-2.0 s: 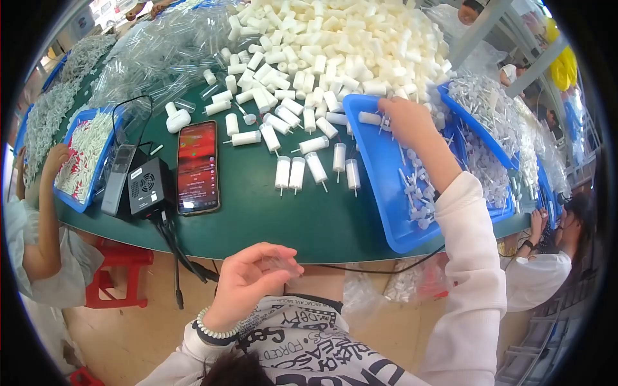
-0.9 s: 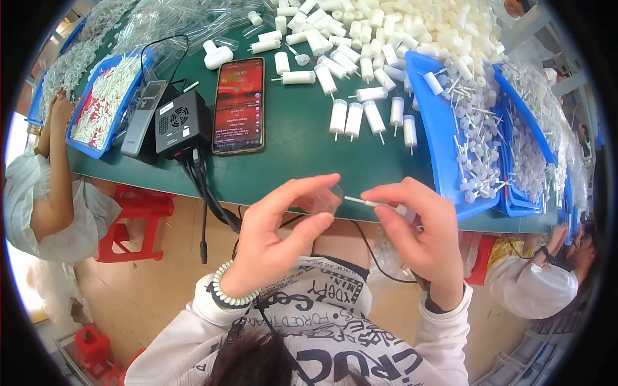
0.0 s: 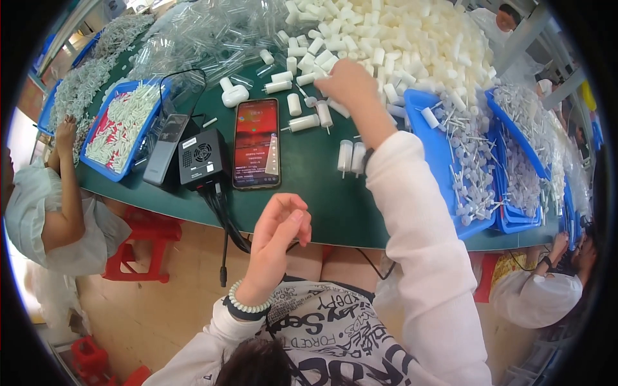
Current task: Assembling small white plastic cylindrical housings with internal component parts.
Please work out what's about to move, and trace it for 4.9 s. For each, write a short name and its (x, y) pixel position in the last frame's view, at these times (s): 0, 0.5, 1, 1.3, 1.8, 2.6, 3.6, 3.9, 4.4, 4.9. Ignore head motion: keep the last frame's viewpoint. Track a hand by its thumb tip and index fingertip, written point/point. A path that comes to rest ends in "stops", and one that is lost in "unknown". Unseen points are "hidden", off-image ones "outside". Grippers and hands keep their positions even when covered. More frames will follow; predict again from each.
clear plastic tube: hidden hidden hidden hidden hidden hidden (272, 254) (286, 261) (288, 252) (290, 256)
translucent cap with white stem: hidden hidden hidden hidden hidden hidden (359, 234) (352, 246) (368, 241) (353, 255)
white cylinder: hidden hidden hidden (356, 86) (328, 111) (219, 223) (302, 242) (321, 252) (320, 245) (324, 254)
left hand: (297, 213)/(304, 207) (304, 223)/(306, 217) (310, 226)/(309, 218) (319, 221)/(319, 213) (270, 222)/(263, 212) (109, 257)/(109, 253) (301, 255)/(302, 228) (314, 261)/(319, 235) (315, 252)/(320, 236) (324, 263)/(327, 244)
right hand: (324, 83)/(334, 78) (345, 76)/(352, 75) (353, 94)/(355, 87) (361, 97)/(366, 87) (314, 201)/(316, 195) (321, 221)/(323, 211) (360, 236)/(358, 229) (364, 245)/(360, 241) (364, 247)/(363, 226) (352, 271)/(358, 230)

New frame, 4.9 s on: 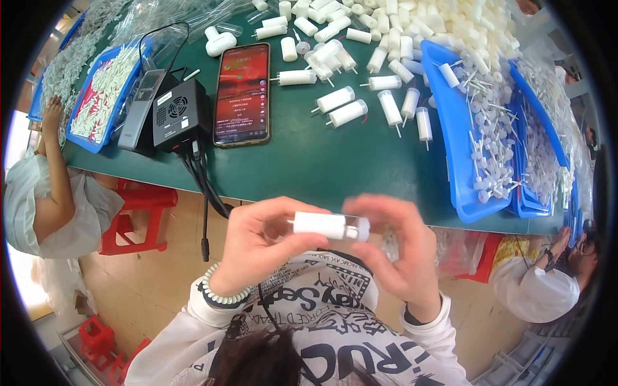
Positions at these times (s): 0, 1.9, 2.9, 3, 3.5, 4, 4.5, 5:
clear plastic tube: (277, 228) (311, 237) (311, 245) (311, 244) (319, 245) (377, 248) (376, 257) (368, 262)
translucent cap with white stem: (355, 229) (378, 234) (373, 249) (368, 241) (366, 244) (363, 246) (354, 252) (348, 254)
white cylinder: (320, 226) (351, 234) (349, 247) (346, 242) (341, 245) (338, 243) (330, 252) (326, 256)
left hand: (320, 238)/(324, 213) (329, 251)/(328, 216) (324, 260)/(327, 226) (324, 256)/(329, 225) (329, 260)/(330, 227) (330, 255)/(333, 221) (331, 265)/(340, 234) (333, 265)/(337, 246)
right hand: (354, 249)/(363, 199) (366, 249)/(379, 219) (363, 259)/(359, 233) (362, 255)/(355, 229) (364, 254)/(354, 239) (358, 257)/(368, 229) (352, 262)/(359, 237) (348, 271)/(355, 235)

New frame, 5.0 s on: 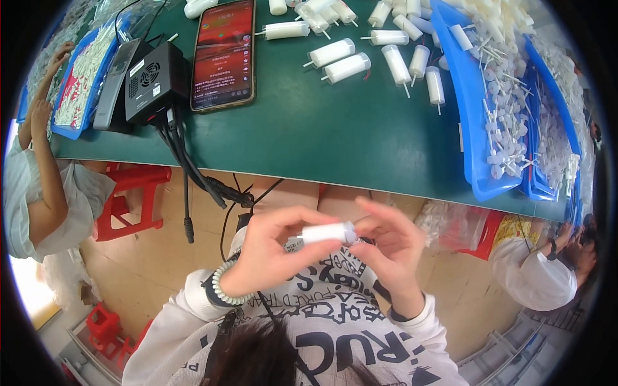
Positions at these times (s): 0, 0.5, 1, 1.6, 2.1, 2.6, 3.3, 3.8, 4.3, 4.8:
clear plastic tube: (372, 241) (331, 214) (343, 219) (352, 227) (345, 220) (351, 225) (344, 220) stops
translucent cap with white stem: (349, 233) (339, 193) (344, 203) (346, 205) (347, 206) (346, 207) (345, 209) (346, 209) (349, 199) (349, 207)
white cylinder: (323, 234) (334, 207) (344, 216) (351, 222) (345, 217) (350, 220) (344, 218) stops
left hand: (332, 245)/(337, 223) (328, 205)/(331, 198) (336, 213)/(339, 209) (343, 212)/(358, 208) (339, 213)/(341, 204) (341, 219)/(353, 208) (340, 213)/(343, 203) (346, 211)/(345, 197) (343, 207)/(346, 207) (349, 208)/(343, 201)
right hand: (348, 251)/(358, 210) (319, 227)/(317, 208) (340, 229)/(329, 210) (339, 235)/(346, 224) (341, 228)/(333, 206) (345, 227)/(343, 215) (345, 226)/(326, 212) (349, 219)/(323, 219) (363, 218)/(321, 229) (350, 225)/(317, 217)

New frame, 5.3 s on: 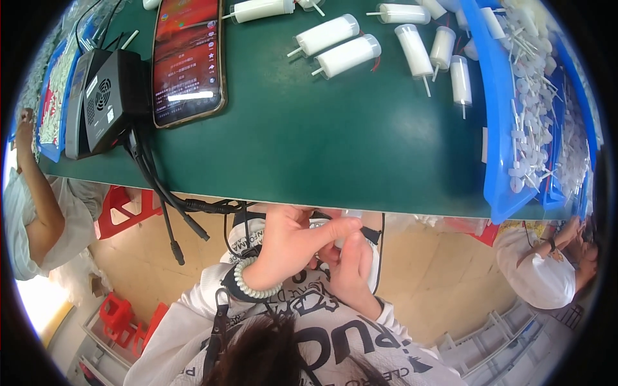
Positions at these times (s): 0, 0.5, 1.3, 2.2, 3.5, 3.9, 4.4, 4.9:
clear plastic tube: (348, 228) (349, 222) (364, 264) (508, 199) (370, 3) stops
translucent cap with white stem: (352, 213) (353, 206) (371, 243) (513, 161) outside stops
white cylinder: (348, 228) (349, 223) (363, 265) (507, 202) (370, 4) stops
white cylinder: hidden hidden hidden hidden (360, 208) (371, 196) (370, 206) (363, 209)
left hand: (352, 224)/(346, 211) (350, 213)/(348, 210) (358, 259)/(371, 241) (376, 248)/(404, 213) (352, 220)/(366, 179) (357, 219)/(377, 177) (357, 223)/(376, 186) (351, 229)/(370, 192)
right hand: (352, 231)/(319, 221) (351, 225)/(324, 222) (352, 276)/(366, 273) (479, 227)/(491, 218) (416, 268)/(437, 226) (521, 135)/(531, 134) (517, 87)/(524, 86) (539, 114)/(544, 111)

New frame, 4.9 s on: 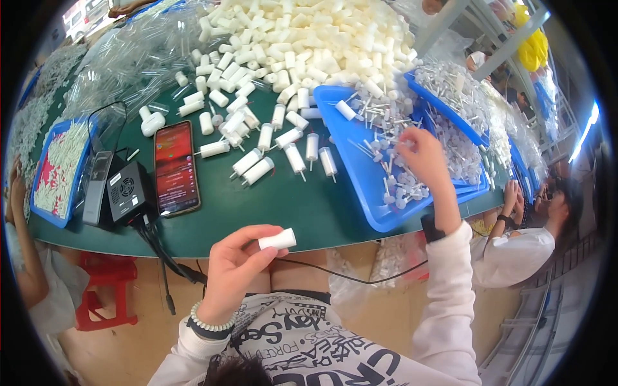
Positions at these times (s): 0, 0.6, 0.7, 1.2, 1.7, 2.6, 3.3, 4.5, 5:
white cylinder: (277, 240) (273, 248) (281, 254) (287, 255) (270, 259) (188, 251) (248, 263) (282, 266) (284, 273)
translucent cap with white stem: (403, 145) (332, 245) (326, 249) (316, 253) (294, 257) (182, 222) (224, 271) (260, 273) (262, 277)
clear plastic tube: hidden hidden hidden hidden hidden hidden (303, 251) (317, 260) (299, 271)
left hand: (274, 252)/(278, 231) (270, 258)/(264, 234) (276, 265)/(275, 244) (278, 264)/(280, 250) (264, 265)/(263, 248) (189, 260)/(185, 226) (245, 278)/(238, 252) (274, 279)/(274, 258) (273, 285)/(275, 264)
right hand: (400, 146)/(405, 141) (338, 246)/(338, 237) (334, 249)/(331, 240) (312, 271)/(318, 237) (295, 269)/(296, 249) (179, 88)/(178, 80) (292, 269)/(292, 236) (301, 276)/(303, 246) (308, 279)/(299, 260)

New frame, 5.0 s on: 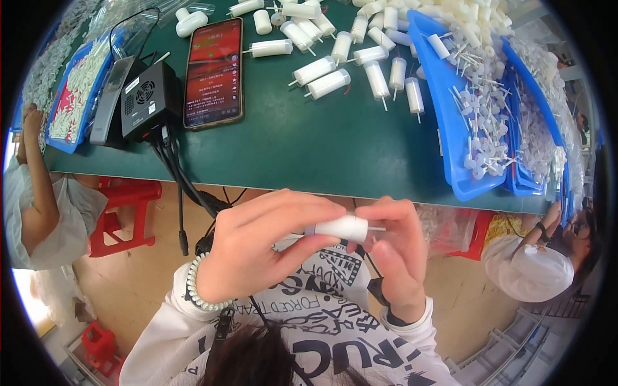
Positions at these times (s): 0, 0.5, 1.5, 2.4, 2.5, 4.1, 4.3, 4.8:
white cylinder: (342, 228) (359, 242) (330, 252) (327, 228) (328, 229) (332, 228) (335, 227) (337, 225)
translucent cap with white stem: (311, 228) (332, 237) (323, 238) (331, 213) (332, 213) (334, 211) (338, 211) (339, 209)
clear plastic tube: (363, 230) (365, 243) (330, 253) (327, 229) (328, 229) (332, 228) (335, 227) (337, 225)
left hand: (323, 240)/(334, 214) (325, 248)/(339, 227) (312, 251)/(321, 230) (319, 207)/(336, 215) (320, 209)/(336, 217) (334, 221)/(342, 217) stops
right hand: (372, 243)/(366, 214) (348, 257)/(362, 221) (341, 244)/(318, 257) (335, 228)/(305, 242) (335, 229)/(306, 244) (346, 225)/(311, 238) (335, 233)/(311, 223) (346, 226)/(317, 247)

